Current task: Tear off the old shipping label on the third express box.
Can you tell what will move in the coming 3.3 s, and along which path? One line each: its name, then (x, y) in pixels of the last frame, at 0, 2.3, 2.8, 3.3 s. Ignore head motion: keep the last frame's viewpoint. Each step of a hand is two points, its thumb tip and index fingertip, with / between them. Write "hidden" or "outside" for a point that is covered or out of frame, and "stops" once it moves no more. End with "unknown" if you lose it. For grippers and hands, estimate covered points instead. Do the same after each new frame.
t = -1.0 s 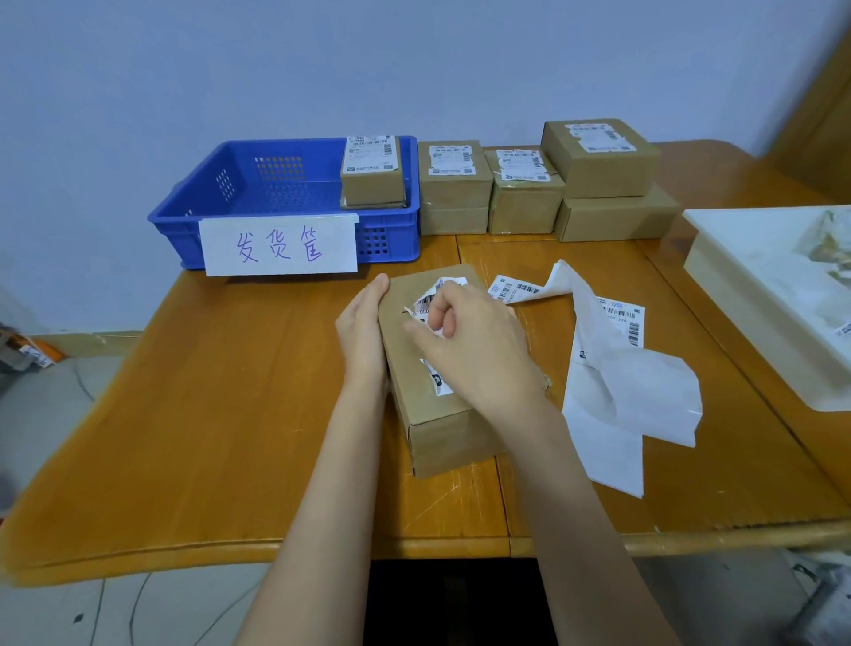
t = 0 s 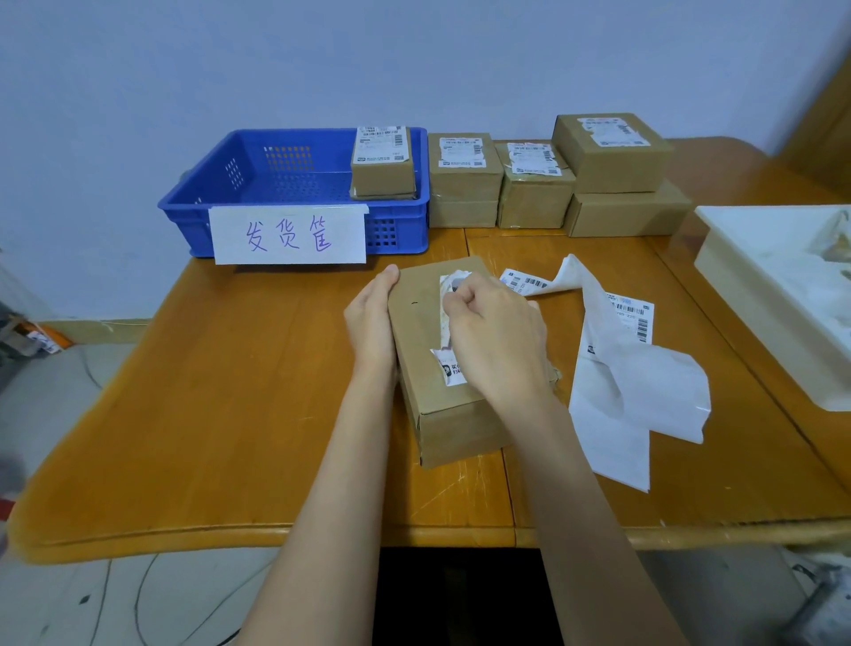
right hand: (455, 280)/(454, 310) (502, 326)/(483, 351) (498, 343)/(489, 342) (505, 348)/(502, 349)

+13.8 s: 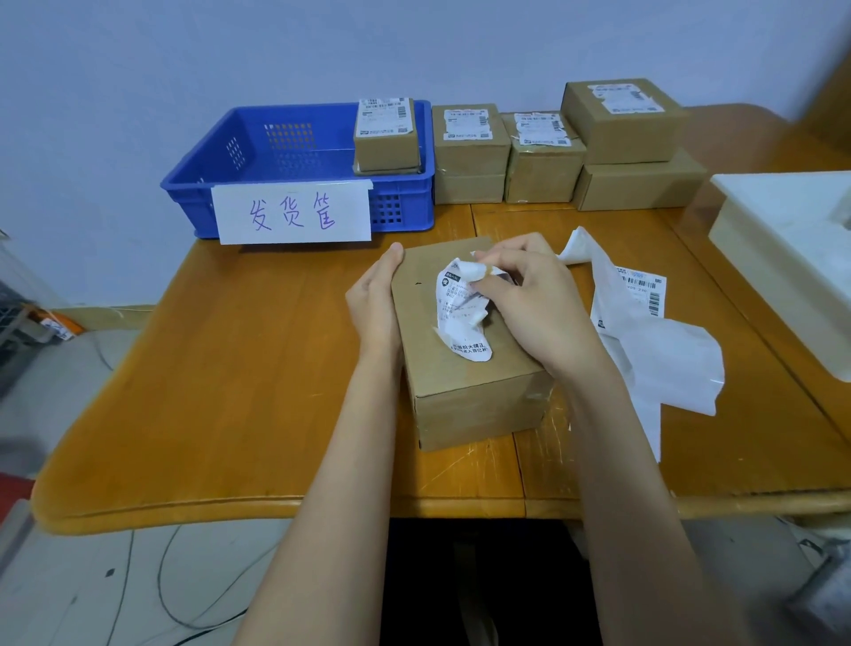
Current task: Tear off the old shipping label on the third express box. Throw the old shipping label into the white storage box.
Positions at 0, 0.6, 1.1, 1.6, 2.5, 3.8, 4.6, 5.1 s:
large brown cardboard box: hidden hidden hidden (465, 347) (465, 348) (421, 326) stops
old torn shipping label: (464, 304) (463, 290) (470, 286) (467, 277) (498, 273) (598, 229) outside outside
right hand: (467, 274)/(464, 259) (449, 328)/(479, 319) (491, 288)/(494, 293) (451, 296)/(477, 272) (502, 267)/(515, 268) (640, 252)/(644, 230) outside outside

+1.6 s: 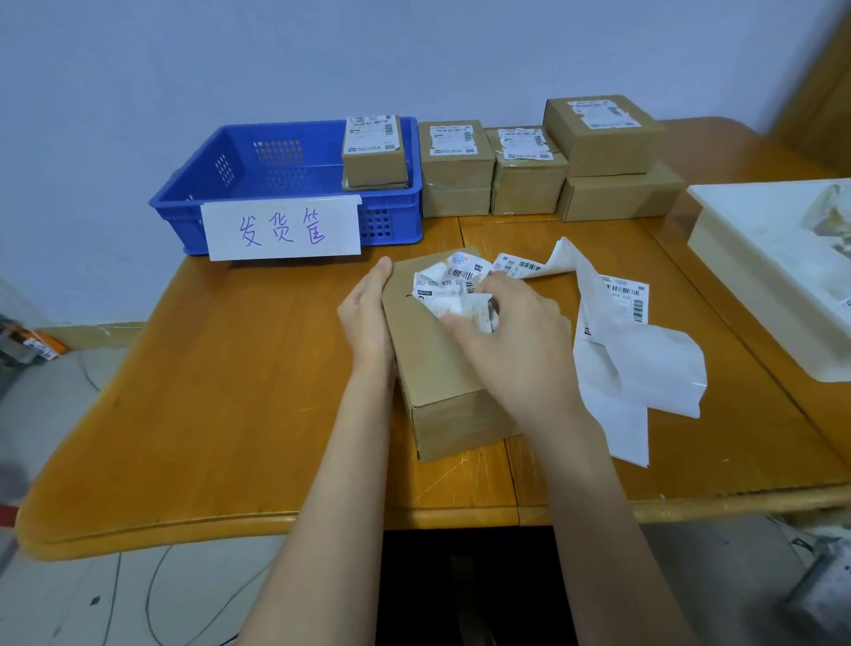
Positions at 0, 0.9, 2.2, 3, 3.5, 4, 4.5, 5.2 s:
large brown cardboard box: (456, 357) (456, 358) (408, 342) stops
old torn shipping label: (456, 289) (486, 284) (576, 240) outside outside outside (839, 275) (846, 287)
left hand: (392, 259)/(403, 275) (391, 261)/(404, 283) (498, 139)/(496, 134) (823, 289)/(816, 310) (822, 289)/(823, 309) (824, 286)/(830, 303) (827, 288)/(832, 303) (826, 288)/(823, 306)
right hand: (440, 308)/(465, 284) (489, 279)/(502, 279) (621, 262)/(623, 241) outside outside outside outside outside

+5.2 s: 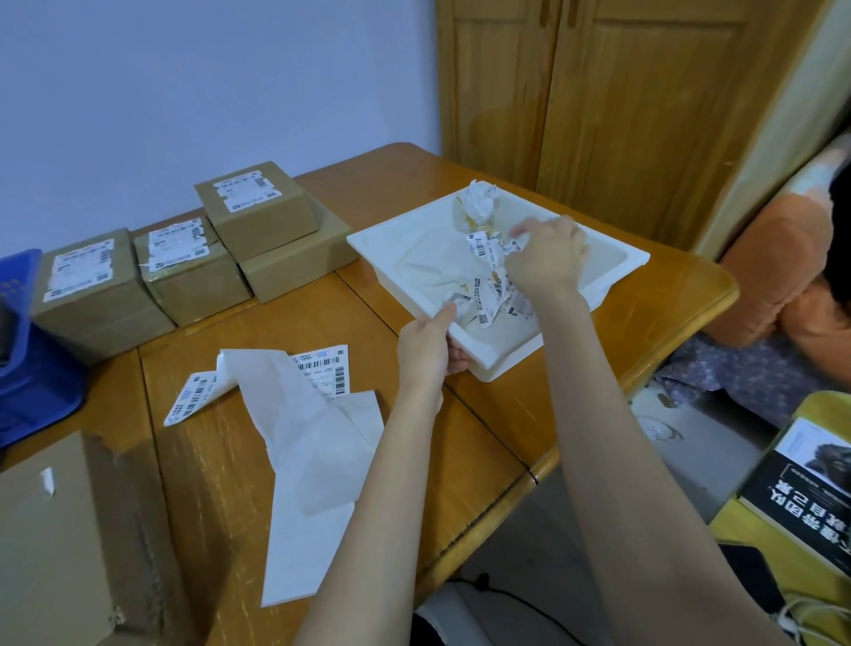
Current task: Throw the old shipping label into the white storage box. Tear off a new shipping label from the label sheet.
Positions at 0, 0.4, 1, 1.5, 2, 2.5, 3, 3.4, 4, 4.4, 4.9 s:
white label sheet with backing paper: (308, 444) (308, 444) (299, 459) (278, 477) (284, 479) (301, 479) (310, 493) (318, 488) (308, 494) (304, 501) (305, 522)
left hand: (451, 306)/(460, 319) (402, 326)/(429, 336) (249, 397)/(241, 398) (246, 378)/(241, 360) (263, 379)/(259, 351) (273, 396)/(271, 363) (271, 391)/(281, 375) (312, 373)/(312, 395) (308, 402)/(289, 412) (264, 382)/(268, 415) (285, 357)/(279, 388)
right hand: (521, 248)/(519, 224) (366, 292)/(363, 303) (258, 386)/(286, 344) (275, 376)/(259, 354) (258, 358)/(259, 356) (314, 335)/(310, 341) (338, 334)/(334, 342) (334, 334)/(335, 367) (340, 322)/(346, 358) (312, 367)/(320, 378) (287, 366)/(302, 366)

